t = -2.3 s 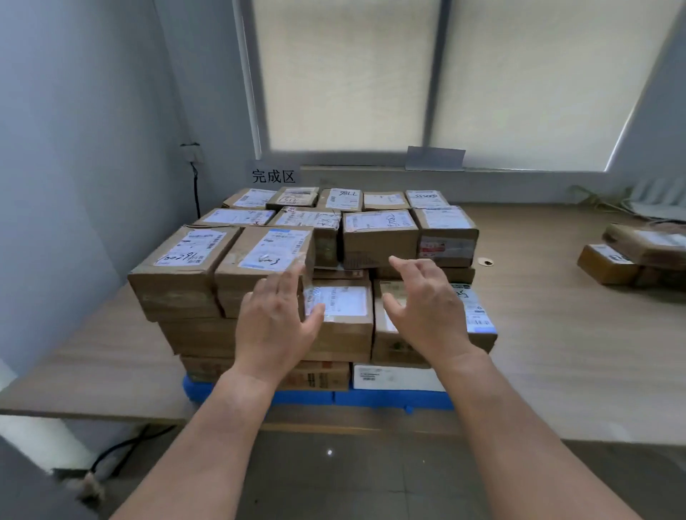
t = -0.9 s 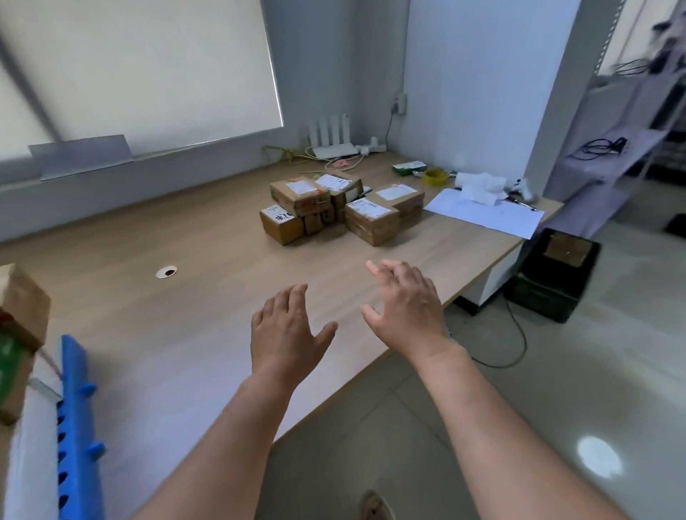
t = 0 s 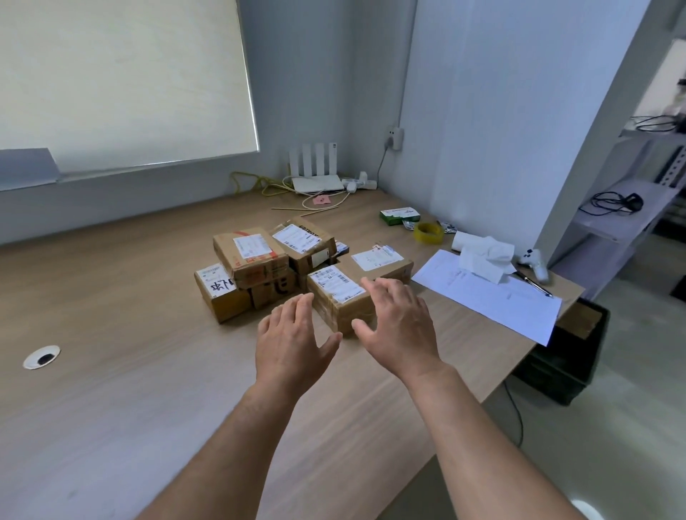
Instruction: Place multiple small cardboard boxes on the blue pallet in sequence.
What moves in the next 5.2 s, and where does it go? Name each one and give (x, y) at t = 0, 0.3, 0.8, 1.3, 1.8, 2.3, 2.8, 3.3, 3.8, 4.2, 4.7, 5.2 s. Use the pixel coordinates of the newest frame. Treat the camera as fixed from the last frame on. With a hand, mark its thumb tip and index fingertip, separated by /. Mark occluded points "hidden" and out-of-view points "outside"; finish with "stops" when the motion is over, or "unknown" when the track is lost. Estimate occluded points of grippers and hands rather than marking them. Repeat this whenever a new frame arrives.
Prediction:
small taped cardboard box with large barcode label: (340, 295) (340, 295) (340, 295) (338, 294) (339, 296) (294, 298) (145, 354) outside hidden hidden hidden hidden
left hand: (341, 323)/(308, 281) (358, 300)/(327, 267) (351, 283)/(322, 267) (336, 292)/(327, 293) (337, 312)/(316, 293) (272, 317)/(241, 302) (95, 449)/outside unknown
right hand: (354, 315)/(363, 270) (370, 290)/(376, 257) (373, 272)/(374, 251) (361, 289)/(364, 296) (367, 305)/(353, 284) (324, 307)/(314, 273) (202, 361)/(174, 315) outside unknown

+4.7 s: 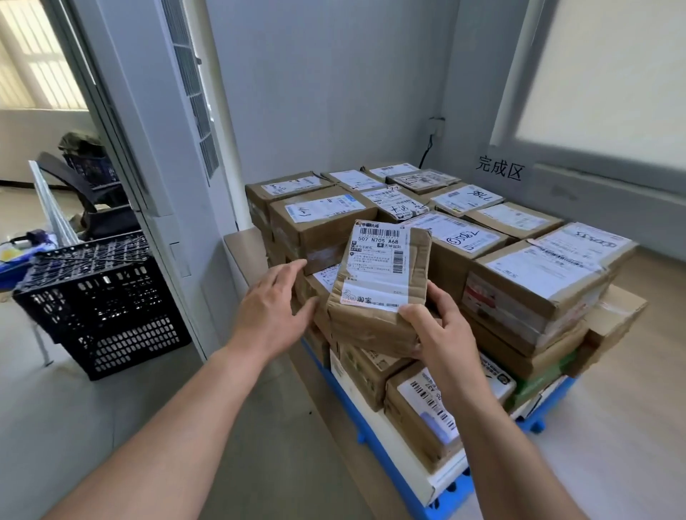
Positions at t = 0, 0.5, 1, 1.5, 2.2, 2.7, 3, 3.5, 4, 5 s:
small taped cardboard box with large barcode label: (381, 283) (362, 269) (356, 253) (349, 250) (359, 253) stops
left hand: (318, 296)/(303, 255) (311, 232)/(319, 213) (306, 236)/(322, 223) (300, 221)/(320, 222) (325, 246)/(331, 224) (415, 394)/(422, 349) outside/(549, 490) unknown
right hand: (400, 307)/(420, 276) (367, 281)/(388, 273) (343, 240)/(380, 259) (358, 256)/(357, 272) (380, 280)/(414, 258) (501, 438)/(531, 392) outside unknown

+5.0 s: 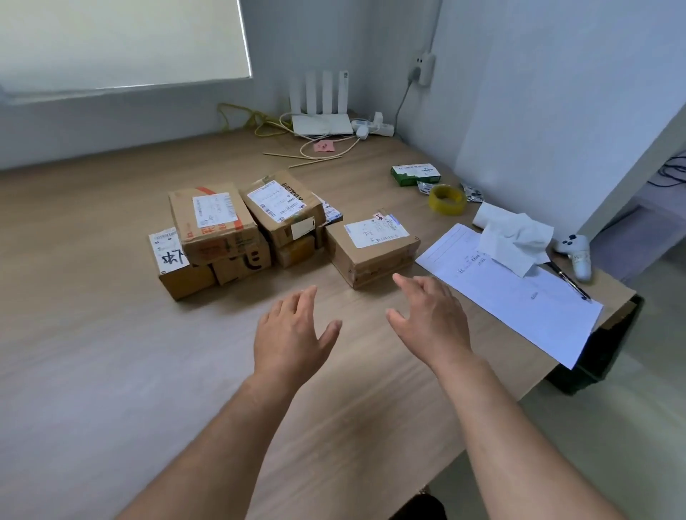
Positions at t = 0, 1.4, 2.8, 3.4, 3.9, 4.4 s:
wide cardboard box with white label and red-marked sticker: (373, 247) (376, 243) (112, 396) outside hidden hidden
left hand: (339, 312)/(312, 277) (366, 262)/(337, 243) outside unknown
right hand: (390, 302)/(396, 266) (407, 248)/(400, 227) (216, 382)/(181, 319) outside unknown

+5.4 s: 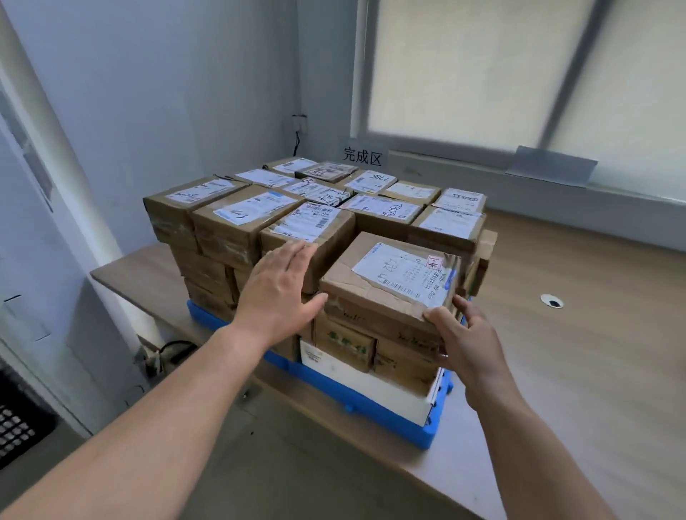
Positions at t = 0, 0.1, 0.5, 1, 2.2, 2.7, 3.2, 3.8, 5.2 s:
left hand: (328, 290)/(314, 235) (330, 286)/(320, 235) (334, 282)/(331, 247) (336, 290)/(330, 245) (617, 502)/(590, 436) outside outside outside outside
right hand: (427, 309)/(447, 288) (420, 303)/(442, 290) (422, 297)/(418, 300) (445, 302)/(452, 302) outside outside outside outside outside

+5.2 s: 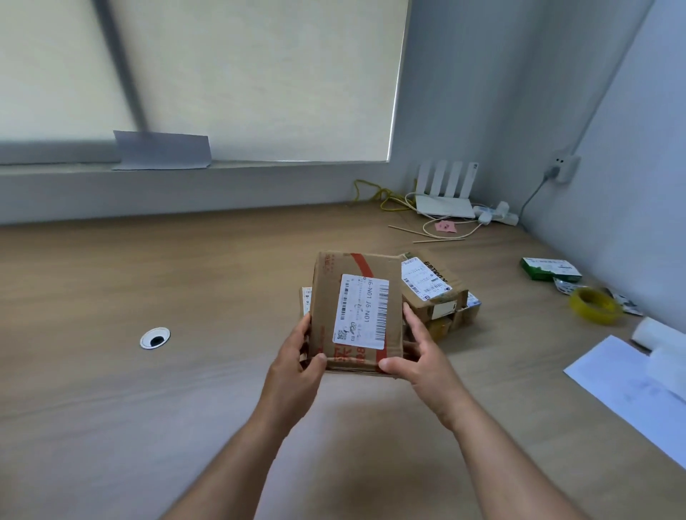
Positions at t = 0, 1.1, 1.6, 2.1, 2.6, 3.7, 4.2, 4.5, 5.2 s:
cardboard box with red stripe: (357, 311) outside outside outside outside outside outside stops
left hand: (319, 356)/(311, 310) outside unknown
right hand: (379, 366)/(398, 302) outside unknown

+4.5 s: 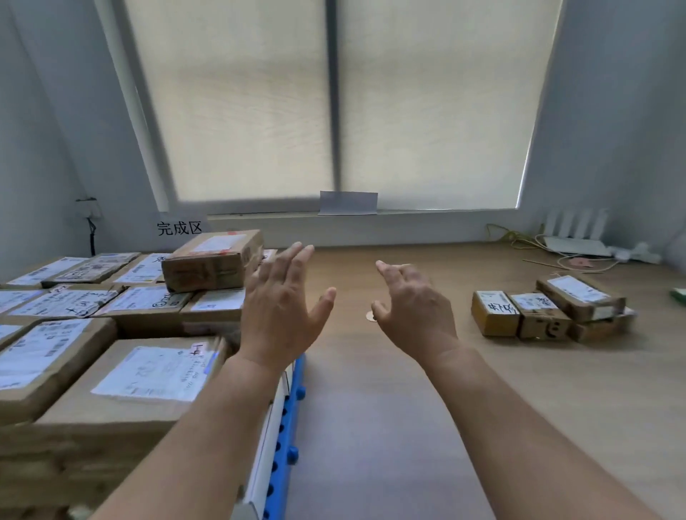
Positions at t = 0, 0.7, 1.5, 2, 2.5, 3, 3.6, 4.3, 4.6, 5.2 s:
cardboard box with black lettering and white side sticker: (580, 297) (580, 297) (580, 297) (580, 297) (561, 304) (565, 291) (558, 285) (502, 272) (455, 270) (323, 301)
left hand: (331, 287)/(307, 250) (610, 408)/(568, 357) (618, 329)/(582, 300) (606, 304)/(575, 285) (589, 299)/(571, 300) (600, 299)/(577, 283) (594, 291)/(571, 270) (549, 303)/(517, 269) (497, 322)/(459, 285) (337, 396)/(268, 344)
right hand: (374, 294)/(379, 251) (647, 413)/(646, 362) (639, 350)/(638, 319) (627, 306)/(628, 284) (612, 291)/(610, 289) (624, 295)/(615, 279) (635, 295)/(626, 270) (599, 284)/(579, 258) (558, 288)/(535, 257) (422, 327)/(401, 288)

